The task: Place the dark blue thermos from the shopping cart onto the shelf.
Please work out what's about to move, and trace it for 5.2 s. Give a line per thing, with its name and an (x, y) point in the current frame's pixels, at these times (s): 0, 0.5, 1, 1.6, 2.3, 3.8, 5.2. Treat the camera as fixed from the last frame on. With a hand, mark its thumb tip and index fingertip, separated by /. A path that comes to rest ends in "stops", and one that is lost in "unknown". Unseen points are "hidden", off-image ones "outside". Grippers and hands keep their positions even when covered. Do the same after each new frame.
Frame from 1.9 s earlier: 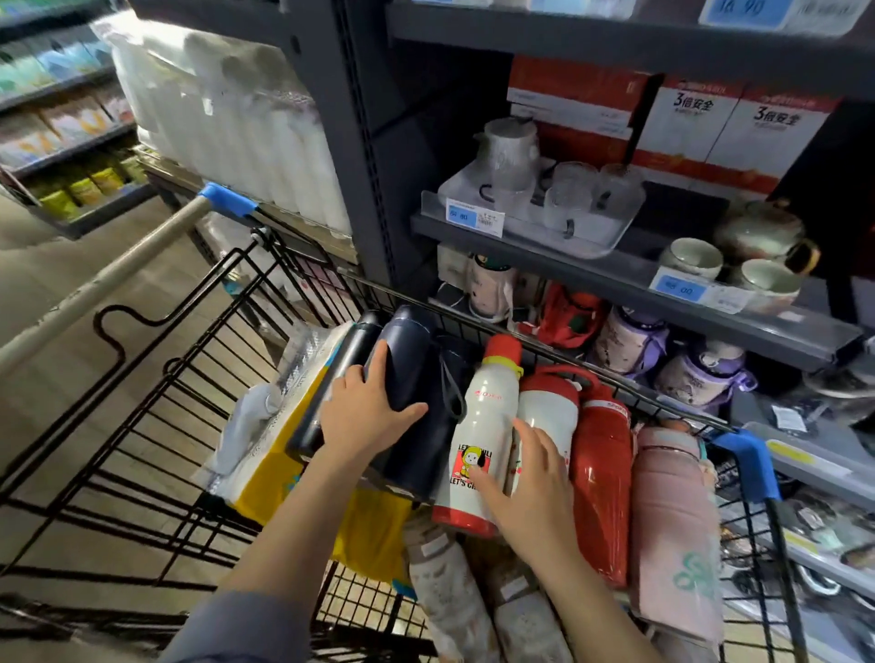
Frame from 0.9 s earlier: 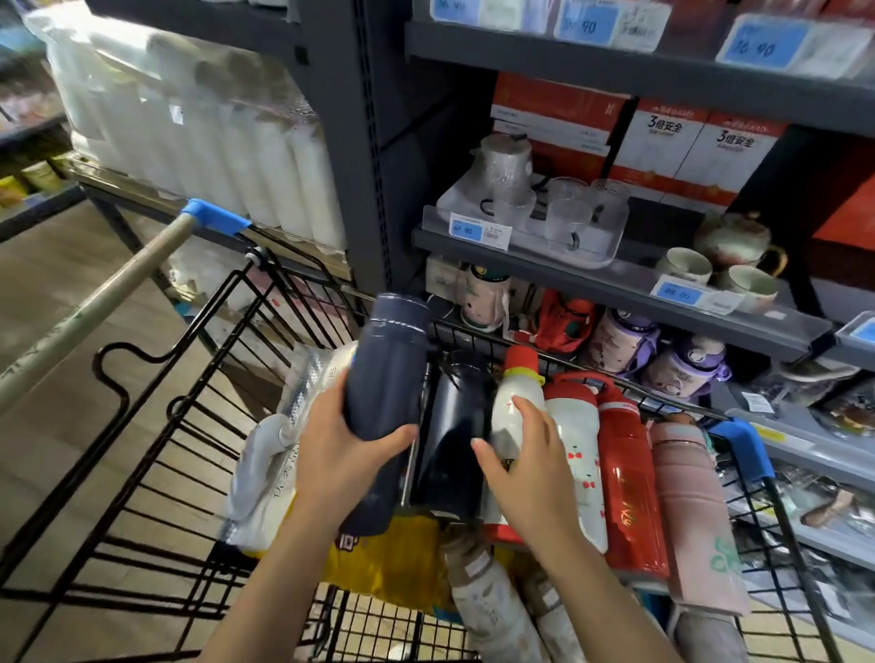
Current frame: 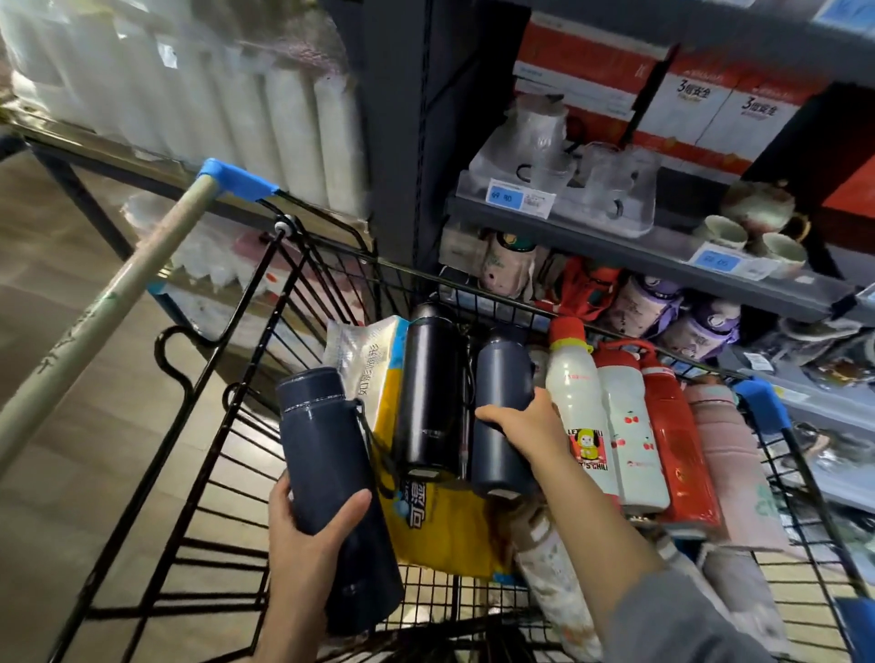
dark blue thermos with strap: (339, 499) (365, 498) (501, 492) outside outside hidden hidden
dark blue thermos: (502, 413) (499, 417) (671, 425) outside hidden hidden hidden
left hand: (372, 503)/(312, 458) (411, 499)/(333, 451) (544, 509)/(449, 430) outside outside unknown
right hand: (475, 411)/(522, 396) (470, 420)/(521, 395) (664, 452)/(711, 388) outside unknown

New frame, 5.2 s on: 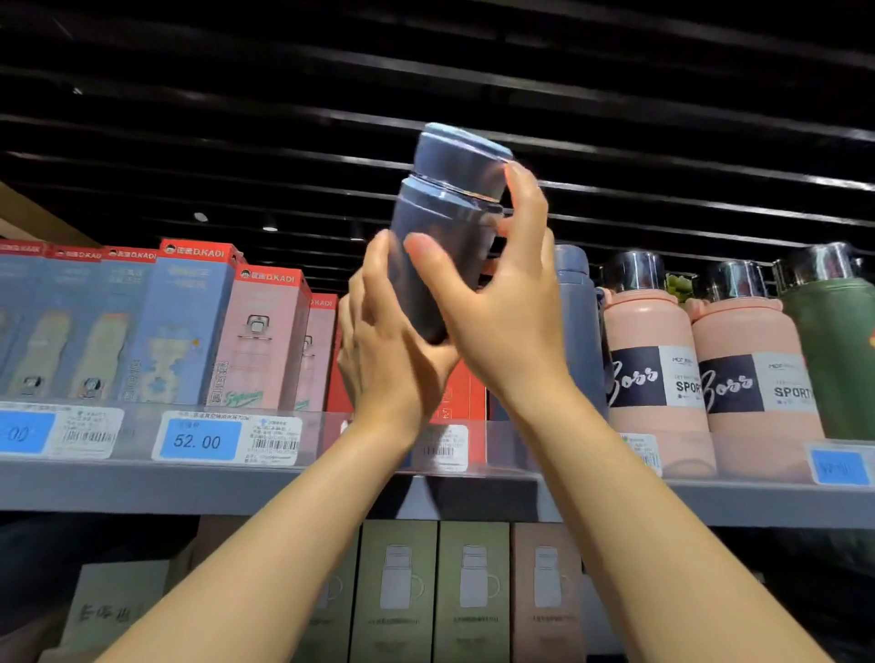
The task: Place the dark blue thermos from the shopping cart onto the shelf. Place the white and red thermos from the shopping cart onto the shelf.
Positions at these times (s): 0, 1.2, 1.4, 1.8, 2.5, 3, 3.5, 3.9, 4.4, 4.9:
dark blue thermos with strap: (444, 232) (447, 340) (448, 342) (441, 337) (449, 338) (445, 328) stops
left hand: (460, 314)/(378, 231) (352, 436)/(320, 411) (349, 437)/(317, 412) (348, 438)/(319, 416) (350, 445)/(317, 415) outside/(147, 573) unknown
right hand: (420, 240)/(510, 161) (419, 365)/(490, 285) (388, 351)/(486, 276) (413, 352)/(452, 292) (421, 375)/(489, 300) (306, 562)/(331, 471) unknown

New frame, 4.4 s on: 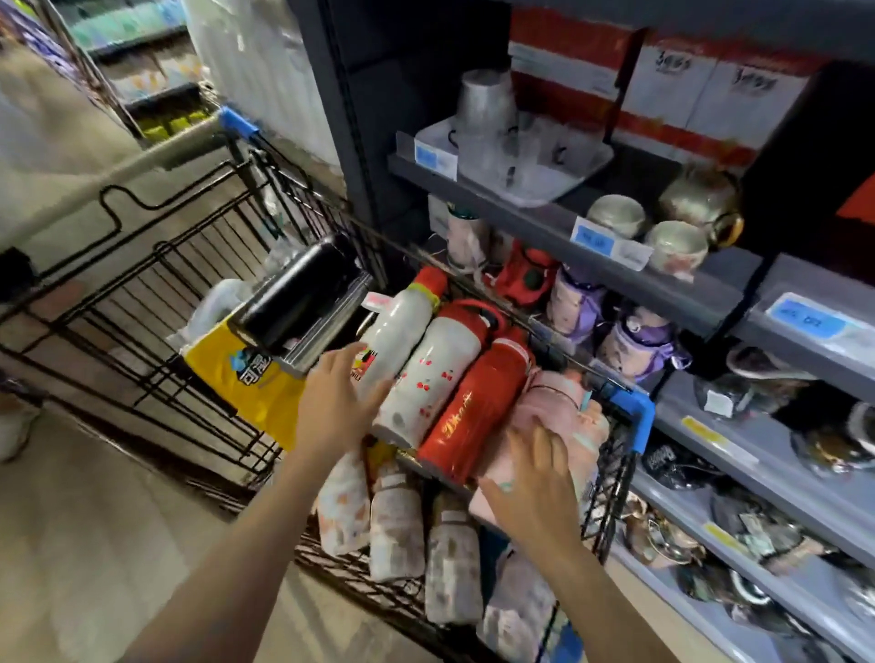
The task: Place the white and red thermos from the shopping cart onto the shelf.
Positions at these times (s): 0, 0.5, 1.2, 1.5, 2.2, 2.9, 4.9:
white cartoon bottle with red cap: (394, 335) (392, 342) (291, 349) (281, 345) (322, 329) hidden hidden
white cherry tumbler with red lid: (435, 373) (435, 373) (443, 364) (433, 363) (416, 332) hidden hidden
left hand: (389, 378)/(365, 349) (410, 352)/(383, 300) (300, 357)/(288, 312) (287, 352)/(282, 308) (313, 339)/(328, 290) unknown
right hand: (479, 486)/(510, 435) (486, 473)/(507, 440) (404, 370)/(479, 363) (408, 375)/(468, 365) (393, 366)/(430, 332) unknown

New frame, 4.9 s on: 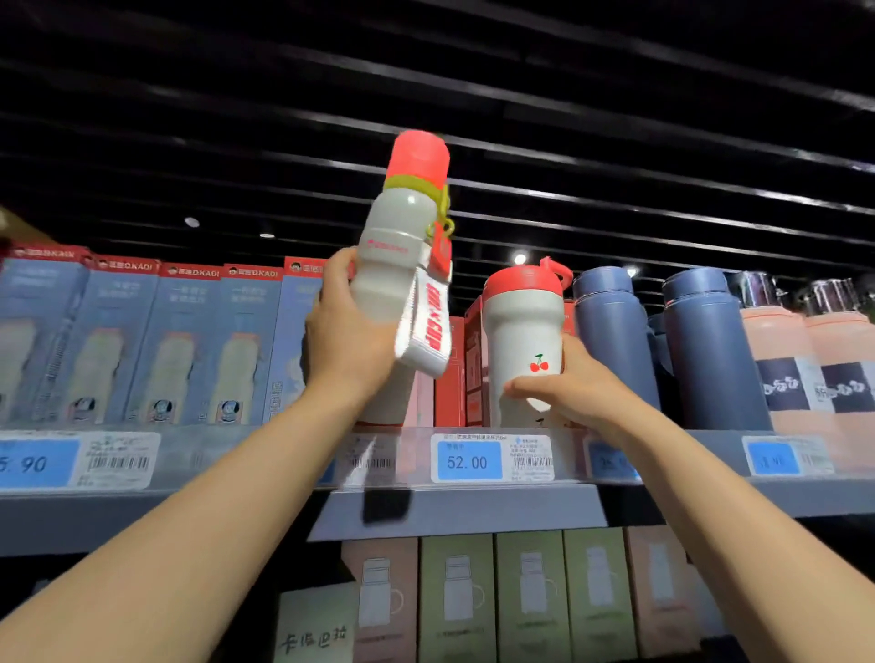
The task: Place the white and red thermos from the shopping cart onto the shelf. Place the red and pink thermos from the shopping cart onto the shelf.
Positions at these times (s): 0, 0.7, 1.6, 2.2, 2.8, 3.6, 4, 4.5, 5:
white cartoon bottle with red cap: (396, 273) (420, 297) (404, 337) (375, 325) stops
left hand: (401, 286)/(362, 246) (430, 346)/(385, 282) (290, 478)/(236, 432) (277, 489)/(247, 415) unknown
right hand: (500, 390)/(531, 353) (372, 289)/(446, 257) (381, 329)/(416, 292) (386, 423)/(411, 358) unknown

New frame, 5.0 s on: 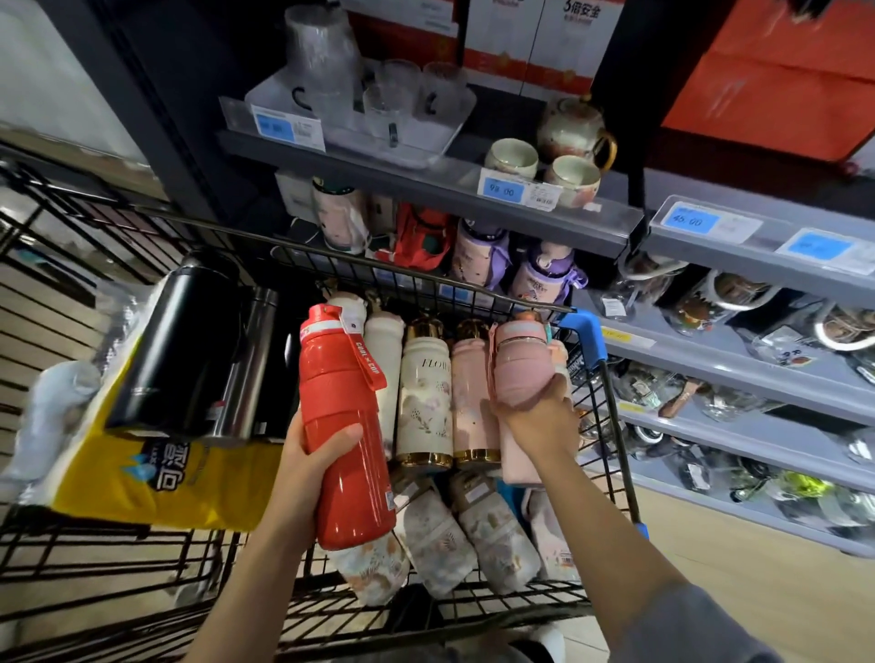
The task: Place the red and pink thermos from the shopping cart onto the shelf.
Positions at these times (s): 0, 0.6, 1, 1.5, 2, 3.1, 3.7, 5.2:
red sports bottle: (343, 431) (396, 428) outside hidden hidden hidden hidden hidden
pink bottle with green lettering: (525, 396) (542, 399) outside hidden hidden hidden hidden hidden
left hand: (371, 446)/(347, 400) (436, 457)/(387, 394) outside/(874, 210) unknown
right hand: (488, 399)/(548, 384) (514, 402)/(559, 373) outside unknown

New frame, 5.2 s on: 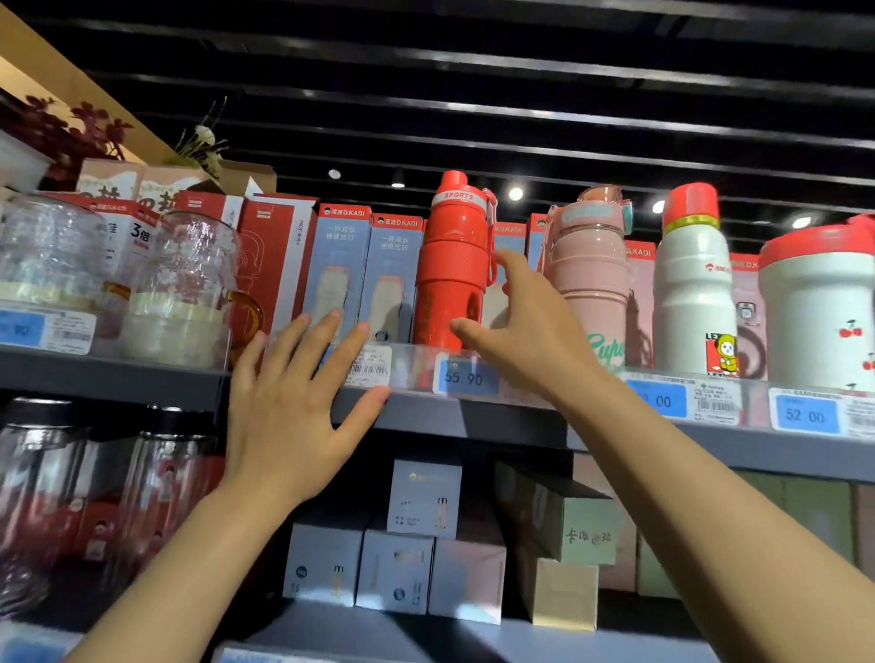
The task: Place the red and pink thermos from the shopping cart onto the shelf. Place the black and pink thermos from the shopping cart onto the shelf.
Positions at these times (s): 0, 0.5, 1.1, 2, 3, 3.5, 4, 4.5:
red sports bottle: (454, 273) (473, 372) hidden hidden hidden hidden hidden hidden
left hand: (379, 377)/(358, 329) outside unknown
right hand: (450, 318)/(488, 247) outside unknown

